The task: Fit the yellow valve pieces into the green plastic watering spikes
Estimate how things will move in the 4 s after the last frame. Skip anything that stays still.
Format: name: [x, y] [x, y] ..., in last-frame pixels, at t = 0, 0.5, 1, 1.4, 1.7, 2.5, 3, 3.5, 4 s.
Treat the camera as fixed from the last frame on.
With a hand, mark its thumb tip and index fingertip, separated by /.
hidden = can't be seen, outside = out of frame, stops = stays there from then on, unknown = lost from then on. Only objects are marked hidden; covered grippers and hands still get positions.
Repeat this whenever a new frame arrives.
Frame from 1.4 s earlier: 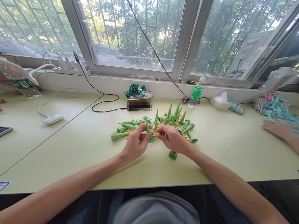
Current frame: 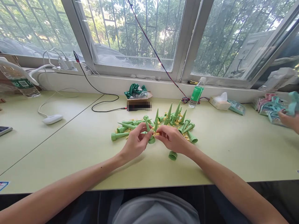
green plastic watering spike: [149, 132] [150, 133] [150, 133] [150, 133] [151, 133] [154, 140] [156, 142] [179, 128] [162, 135]
left hand: [154, 131]/[152, 131] [154, 134]/[152, 132] [153, 135]/[153, 132] [154, 136]/[154, 133] [154, 136]/[154, 134] [157, 142]/[156, 136] [157, 142]/[156, 137] [155, 140]/[156, 139] [155, 140]/[156, 142]
right hand: [156, 136]/[158, 137] [156, 136]/[160, 139] [157, 136]/[161, 140] [156, 136]/[161, 140] [156, 136]/[161, 140] [156, 135]/[159, 138] [157, 136]/[162, 141] [180, 114]/[181, 122] [163, 126]/[169, 134]

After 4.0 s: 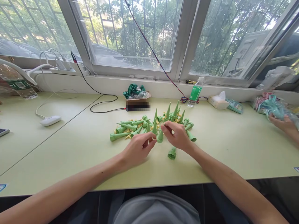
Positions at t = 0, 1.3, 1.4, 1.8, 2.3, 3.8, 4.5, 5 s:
green plastic watering spike: hidden [144, 137] [144, 137] [144, 137] [143, 135] [150, 128] stops
small yellow valve piece: hidden hidden hidden hidden hidden [171, 126] [165, 121] [157, 122]
left hand: [154, 140]/[156, 142] [145, 136]/[147, 133] [145, 136]/[147, 133] [146, 138]/[146, 136] [145, 135]/[146, 133] [151, 133]/[150, 130] [153, 133]/[148, 131] [156, 137]/[157, 131]
right hand: [162, 126]/[168, 134] [174, 114]/[172, 120] [174, 114]/[173, 121] [171, 121]/[173, 126] [172, 128]/[171, 128] [172, 126]/[173, 128] [166, 122]/[168, 126] [161, 127]/[156, 125]

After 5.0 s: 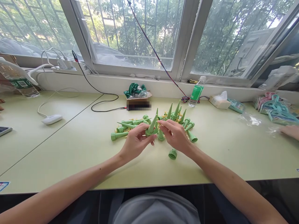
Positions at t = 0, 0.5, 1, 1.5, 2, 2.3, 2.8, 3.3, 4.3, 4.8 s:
green plastic watering spike: [151, 127] [156, 132] [159, 138] [157, 133] [156, 133] [156, 133] [152, 128] stops
small yellow valve piece: [157, 121] [162, 120] [167, 118] [168, 118] [165, 121] [164, 121] [158, 129] [157, 131] stops
left hand: [157, 137]/[157, 130] [160, 143]/[160, 141] [161, 148]/[154, 147] [160, 141]/[155, 141] [160, 142]/[154, 141] [159, 140]/[154, 141] [157, 136]/[150, 135] [158, 137]/[150, 136] [156, 138]/[150, 135] [156, 139]/[153, 132]
right hand: [162, 127]/[156, 124] [164, 123]/[162, 122] [168, 120]/[168, 120] [169, 120]/[171, 121] [165, 123]/[167, 125] [165, 123]/[167, 125] [160, 130]/[162, 133] [159, 131]/[160, 134] [157, 134]/[163, 139] [155, 132]/[162, 139]

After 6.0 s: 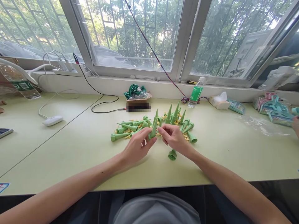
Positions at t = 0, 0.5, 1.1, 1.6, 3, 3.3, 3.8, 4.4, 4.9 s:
green plastic watering spike: [154, 129] [154, 137] [150, 128] [152, 131] [154, 137] [153, 133] [150, 127] [153, 132] [148, 126]
left hand: [155, 138]/[155, 138] [156, 139]/[159, 136] [155, 135]/[152, 137] [155, 136]/[154, 138] [156, 141]/[159, 138] [156, 138]/[155, 139] [155, 135]/[149, 140] [155, 137]/[155, 138] [153, 132]/[152, 134]
right hand: [157, 128]/[162, 136] [155, 130]/[161, 138] [156, 133]/[156, 134] [157, 132]/[161, 140] [158, 131]/[165, 142] [158, 131]/[159, 135] [157, 134]/[155, 132] [158, 132]/[160, 139] [155, 135]/[155, 134]

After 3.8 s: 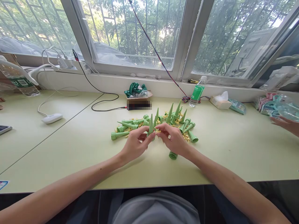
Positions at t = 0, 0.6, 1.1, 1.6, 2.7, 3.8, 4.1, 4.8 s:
left hand: [156, 134]/[149, 139] [156, 136]/[155, 137] [154, 131]/[152, 133] [153, 130]/[154, 133] [154, 133]/[153, 134] [155, 134]/[152, 137] [155, 134]/[152, 137] [156, 135]/[156, 135]
right hand: [157, 133]/[156, 131] [159, 131]/[161, 138] [156, 134]/[156, 133] [157, 133]/[154, 132] [158, 132]/[157, 129] [157, 132]/[156, 136] [158, 131]/[162, 140] [157, 128]/[162, 140]

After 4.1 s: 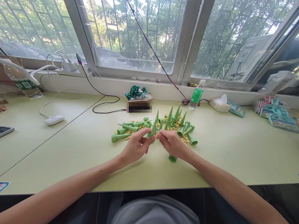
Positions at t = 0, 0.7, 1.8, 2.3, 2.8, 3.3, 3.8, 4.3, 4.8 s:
green plastic watering spike: [153, 129] [154, 133] [150, 126] [152, 128] [155, 136] [154, 130] [151, 128] [153, 130] [153, 130]
right hand: [158, 134]/[162, 142] [158, 130]/[162, 142] [155, 138]/[155, 135] [156, 135]/[158, 139] [158, 132]/[163, 143] [157, 132]/[158, 134] [157, 135]/[155, 133] [157, 134]/[162, 143] [157, 134]/[163, 143]

